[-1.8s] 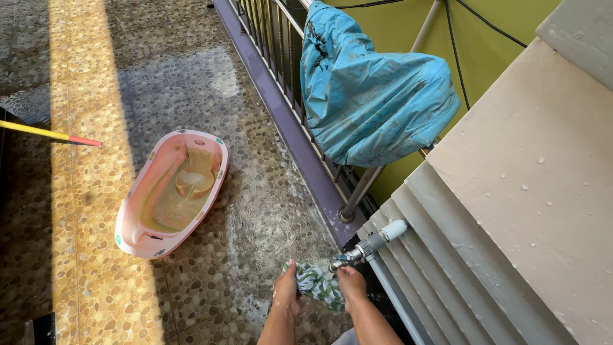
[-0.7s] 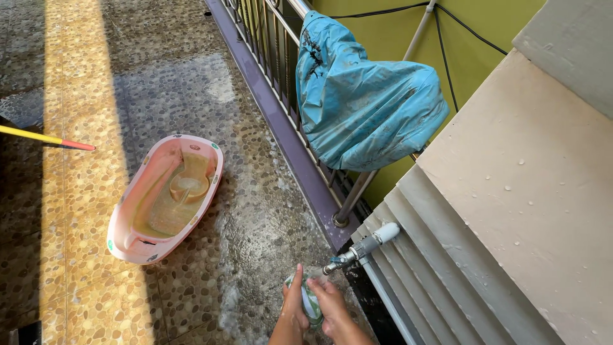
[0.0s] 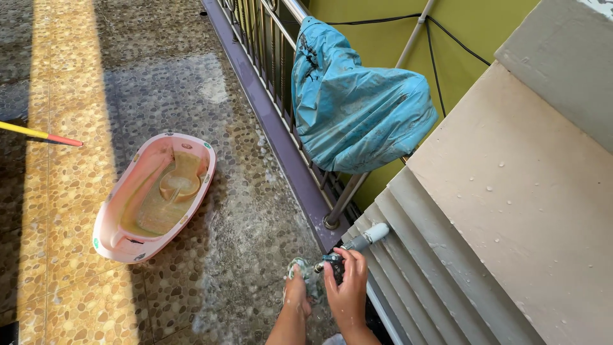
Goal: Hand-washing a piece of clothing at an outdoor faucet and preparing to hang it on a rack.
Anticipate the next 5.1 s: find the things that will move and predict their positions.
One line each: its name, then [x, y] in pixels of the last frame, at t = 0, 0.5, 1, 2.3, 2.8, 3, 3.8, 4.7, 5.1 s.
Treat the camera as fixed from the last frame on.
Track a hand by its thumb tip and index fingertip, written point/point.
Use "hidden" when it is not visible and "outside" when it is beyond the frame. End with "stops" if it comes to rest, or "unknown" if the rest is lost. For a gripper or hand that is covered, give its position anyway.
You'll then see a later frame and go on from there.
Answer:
green and white striped garment: [304, 274] [288, 264] [290, 240] [395, 276] [463, 243] [468, 265] [390, 236] [435, 257] [493, 314]
faucet handle: [330, 258] [321, 228] hidden outside stops
left hand: [293, 265]/[298, 269] [269, 255]/[284, 254] [276, 210]/[290, 217] [397, 278]/[386, 259] [487, 186]/[493, 186] [495, 187]/[498, 176] [374, 182]/[401, 181] [411, 201]/[457, 202] [476, 224]/[531, 234]
right hand: [333, 264]/[344, 251] [313, 229]/[324, 226] [302, 232]/[302, 222] [420, 266]/[408, 250] outside outside [559, 253]/[574, 236] outside outside

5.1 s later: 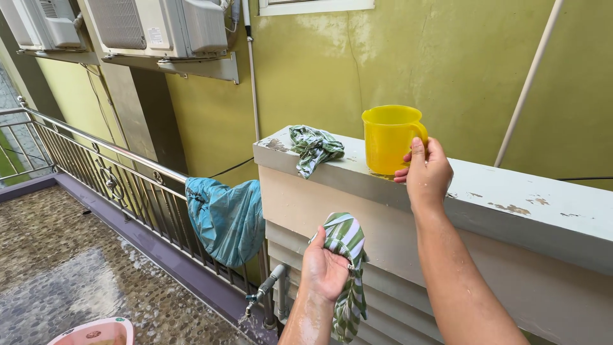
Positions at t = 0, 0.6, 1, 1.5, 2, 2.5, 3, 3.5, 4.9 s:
green and white striped garment: [349, 268] [338, 292] [318, 293] [316, 295] [315, 294] [326, 318] [322, 333] [332, 335] [305, 324]
yellow plastic jug: [393, 141] [371, 136] stops
left hand: [318, 227]/[340, 219] [320, 241]/[338, 238] [302, 257]/[315, 266] [281, 285]/[287, 296] [289, 292]/[299, 287] [304, 296]/[321, 299] [310, 320]/[323, 324] [306, 309]/[323, 313] [294, 320]/[306, 325]
right hand: [417, 139]/[409, 145] [323, 235]/[311, 227] [326, 264]/[313, 259] [272, 309]/[281, 296] [289, 299]/[302, 309] [325, 276]/[337, 289] [314, 313]/[320, 328] [333, 291]/[320, 305] outside

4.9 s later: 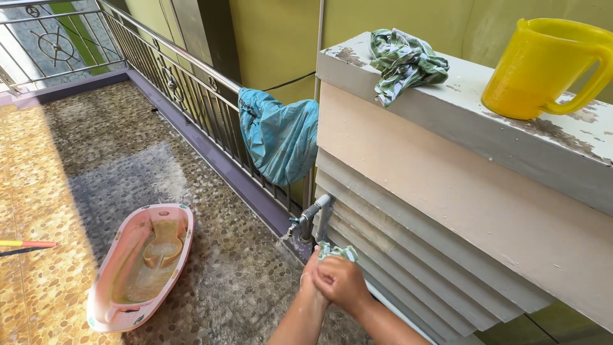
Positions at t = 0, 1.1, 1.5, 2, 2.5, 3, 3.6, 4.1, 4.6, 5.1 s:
green and white striped garment: [338, 255] [327, 249] [328, 240] [321, 223] [309, 240] [309, 254] [320, 293] [305, 284] [290, 319] [293, 297]
faucet handle: [294, 220] [294, 220] [294, 220] [294, 220] [294, 220] [294, 220] [294, 220] [294, 220] [294, 248] [291, 263]
left hand: [325, 247]/[335, 255] [319, 218]/[324, 231] [319, 230]/[333, 238] [310, 226]/[323, 227] [312, 245]/[321, 246] [308, 234]/[322, 242] [304, 254]/[314, 259] [312, 296]/[300, 276] [304, 303]/[298, 302] [294, 294]/[295, 297]
right hand: [310, 276]/[331, 284] [333, 224]/[340, 228] [311, 271]/[322, 269] [301, 241]/[315, 250] [298, 249]/[311, 257] [303, 258]/[311, 248] [304, 254]/[312, 260] [303, 260]/[303, 269] [320, 256]/[329, 263] [305, 269]/[304, 275]

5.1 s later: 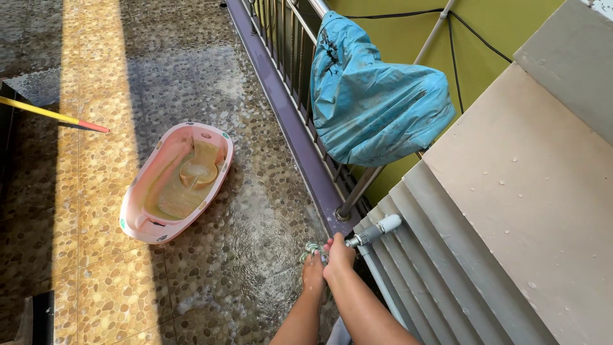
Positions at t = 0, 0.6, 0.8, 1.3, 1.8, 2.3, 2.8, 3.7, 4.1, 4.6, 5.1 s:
green and white striped garment: [314, 253] [329, 263] [328, 269] [310, 277] [324, 274] [305, 282] [320, 274] [313, 298] [294, 270] [322, 299] [315, 284]
faucet handle: [337, 241] [339, 254] stops
left hand: [316, 251]/[316, 254] [313, 246]/[313, 251] [317, 249]/[323, 251] [298, 270]/[288, 273] [311, 259]/[313, 260] [300, 265]/[310, 273] [287, 256]/[291, 260] [299, 271]/[308, 276] [321, 269]/[313, 266] [312, 298]/[294, 285] [290, 267]/[296, 272]
right hand: [337, 233]/[333, 239] [335, 268]/[342, 256] [333, 271]/[330, 269] [324, 266]/[327, 261] [349, 275]/[350, 269] [301, 289]/[301, 284] [359, 272]/[361, 272] [309, 270]/[317, 277] [332, 270]/[322, 277] [339, 268]/[338, 263] [339, 287]/[338, 257]

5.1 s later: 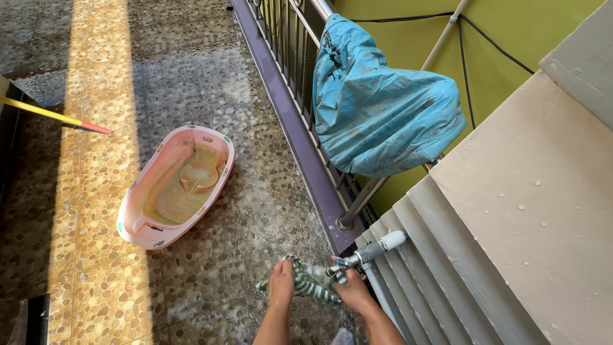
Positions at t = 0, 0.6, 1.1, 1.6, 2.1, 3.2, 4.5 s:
green and white striped garment: [311, 283] [315, 288] [302, 291] [309, 248] [317, 262] [311, 265] [289, 247]
faucet handle: [340, 262] [340, 262] [340, 262] [336, 252] [332, 245] [333, 241] [353, 229]
left hand: [287, 265]/[293, 271] [294, 267]/[305, 269] [306, 279]/[320, 289] [303, 243]/[316, 244] [312, 254]/[324, 253] [298, 255]/[315, 258] [306, 244]/[301, 236]
right hand: [335, 286]/[335, 256] [335, 288]/[331, 286] [317, 275]/[312, 269] [328, 258]/[328, 251] [327, 248]/[328, 241] [326, 242]/[334, 238] [265, 212]/[275, 202]

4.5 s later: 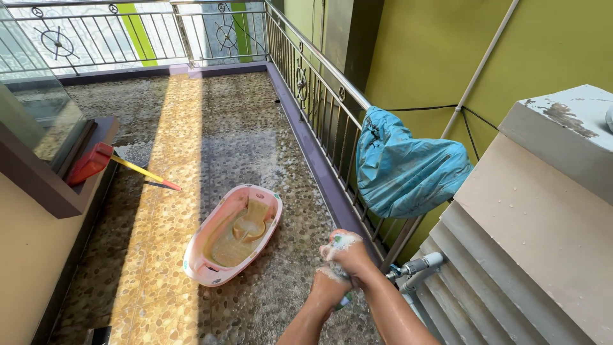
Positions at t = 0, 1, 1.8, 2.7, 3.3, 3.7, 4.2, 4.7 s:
green and white striped garment: [340, 283] [342, 279] [353, 302] [355, 311] [372, 326] [338, 312] [355, 307] [353, 321]
faucet handle: [395, 268] [395, 268] [377, 291] [375, 275] stops
left hand: [354, 281]/[349, 275] [347, 279]/[342, 266] [354, 312]/[345, 294] [341, 294]/[338, 289] [354, 301]/[362, 310] [341, 304]/[355, 313] [365, 318]/[355, 306] [337, 298]/[348, 300]
right hand: [322, 250]/[330, 244] [356, 258]/[359, 261] [377, 289]/[371, 294] [383, 312]/[381, 311] [379, 309]/[374, 314] [356, 305]/[351, 308] [365, 298]/[359, 298] [367, 310]/[360, 308]

